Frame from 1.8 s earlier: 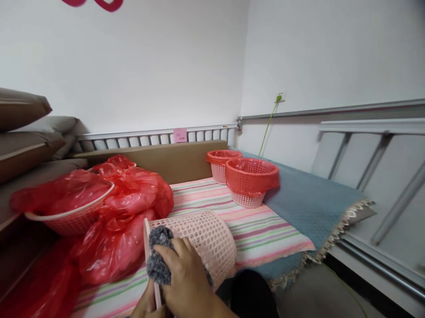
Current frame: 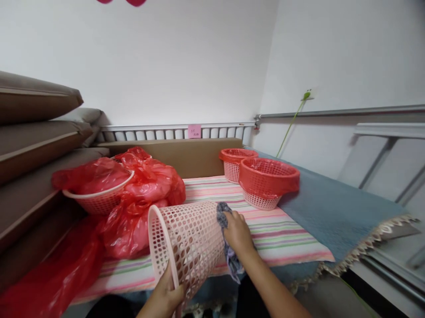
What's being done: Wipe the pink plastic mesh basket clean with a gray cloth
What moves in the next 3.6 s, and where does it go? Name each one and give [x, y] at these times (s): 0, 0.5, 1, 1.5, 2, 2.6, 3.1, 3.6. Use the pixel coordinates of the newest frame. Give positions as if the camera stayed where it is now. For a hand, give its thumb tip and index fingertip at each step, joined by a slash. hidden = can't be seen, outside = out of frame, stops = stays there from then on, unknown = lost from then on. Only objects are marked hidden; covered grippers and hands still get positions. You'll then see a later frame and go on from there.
pink plastic mesh basket: [188, 245] [187, 244] [188, 240] [185, 241] [188, 245] [187, 248] [189, 238] [197, 234]
gray cloth: [226, 236] [195, 239] [198, 247] [211, 232] [203, 230] [227, 235] [176, 257] [166, 226]
left hand: [192, 274]/[184, 239] [192, 279]/[187, 244] [196, 280]/[192, 246] [201, 279]/[199, 246] [190, 293]/[196, 264] [193, 278]/[187, 241] [189, 277]/[190, 254] [188, 283]/[187, 266]
right hand: [230, 226]/[223, 213] [201, 247]/[189, 230] [208, 257]/[195, 240] [213, 232]/[204, 219] [210, 234]/[200, 221] [231, 228]/[227, 211] [185, 274]/[171, 244] [169, 231]/[163, 217]

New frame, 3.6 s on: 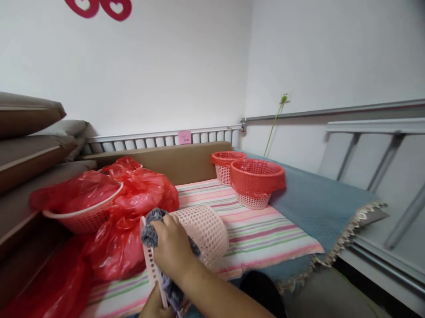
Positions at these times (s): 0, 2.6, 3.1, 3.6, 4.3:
pink plastic mesh basket: [189, 243] [187, 261] [182, 262] [188, 261] [189, 262]
gray cloth: [157, 238] [228, 253] [219, 256] [209, 255] [214, 269]
left hand: [181, 297]/[181, 278] [189, 299]/[187, 265] [192, 301]/[191, 261] [186, 304]/[186, 273] [185, 285]/[180, 247]
right hand: [160, 243]/[152, 229] [231, 248]/[221, 229] [219, 246]/[214, 228] [215, 252]/[202, 232] [213, 251]/[207, 230]

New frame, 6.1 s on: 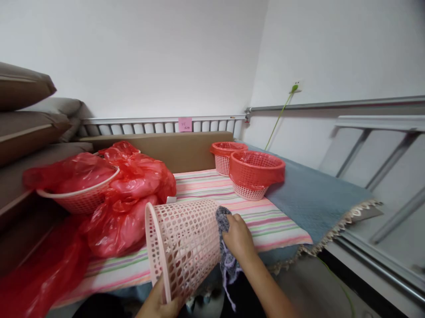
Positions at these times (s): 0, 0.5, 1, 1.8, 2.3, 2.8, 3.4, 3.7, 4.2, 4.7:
pink plastic mesh basket: [185, 247] [181, 246] [185, 248] [182, 248] [179, 248] [180, 249] [181, 250] [178, 245] [179, 245] [175, 246]
gray cloth: [225, 243] [211, 246] [220, 237] [166, 253] [220, 235] [162, 260] [226, 237] [197, 236] [206, 231] [207, 233]
right hand: [230, 229]/[225, 219] [215, 240]/[207, 224] [227, 235]/[214, 221] [173, 270]/[163, 246] [225, 224]/[219, 212] [171, 274]/[158, 249] [233, 228]/[225, 214] [206, 243]/[198, 225] [210, 232]/[200, 219] [211, 230]/[206, 213]

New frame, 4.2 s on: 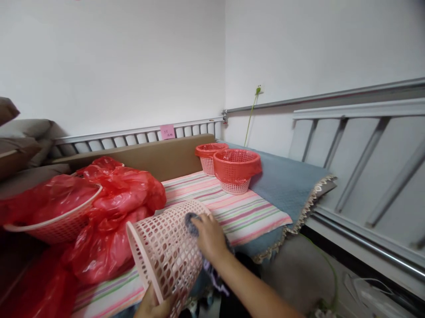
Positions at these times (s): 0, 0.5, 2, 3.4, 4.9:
pink plastic mesh basket: [170, 250] [165, 252] hidden [171, 241] [167, 254]
gray cloth: [195, 231] [197, 233] [156, 262] [161, 261] [196, 227]
left hand: [176, 286]/[179, 264] [182, 286]/[181, 255] unknown
right hand: [199, 232]/[189, 221] [200, 229]/[194, 214] [161, 278]/[150, 258] [172, 264]/[158, 253] [203, 226]/[193, 220]

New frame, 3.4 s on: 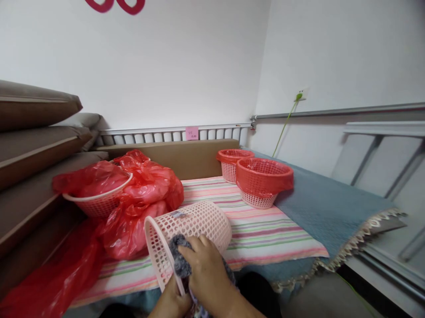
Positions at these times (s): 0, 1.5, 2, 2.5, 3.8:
pink plastic mesh basket: [189, 239] [186, 251] [188, 250] [193, 241] [193, 248]
gray cloth: [181, 256] [215, 232] [211, 235] [171, 241] [186, 239]
left hand: [201, 289]/[198, 268] [202, 290]/[197, 257] [203, 293]/[202, 258] [200, 291]/[197, 280] [201, 295]/[197, 258]
right hand: [190, 261]/[178, 247] [222, 233]/[212, 224] [217, 239]/[208, 226] [175, 243]/[167, 231] [194, 243]/[185, 234]

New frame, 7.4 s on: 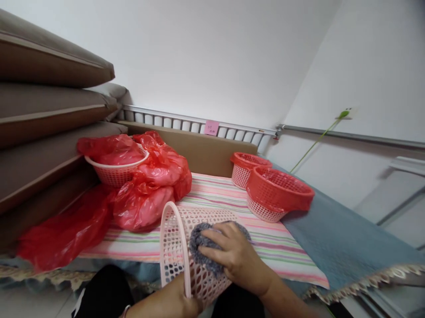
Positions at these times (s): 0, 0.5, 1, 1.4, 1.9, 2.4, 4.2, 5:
pink plastic mesh basket: [199, 252] [198, 258] [199, 249] [199, 250] [199, 253] [201, 253] [214, 251] [210, 214]
gray cloth: [206, 245] [186, 216] [189, 212] [243, 230] [237, 231] [204, 228] [234, 225] [271, 251]
left hand: [218, 303]/[231, 269] outside/[213, 278] [206, 305]/[213, 259] [202, 303]/[208, 253] [199, 290]/[204, 245] [199, 290]/[204, 247] [219, 286]/[226, 271] [232, 219]/[227, 204]
right hand: [221, 249]/[201, 245] [193, 216]/[180, 215] [200, 213]/[185, 212] [250, 235]/[235, 224] [247, 238]/[230, 227] [221, 237]/[202, 232] [237, 220]/[227, 213] [278, 257]/[276, 240]

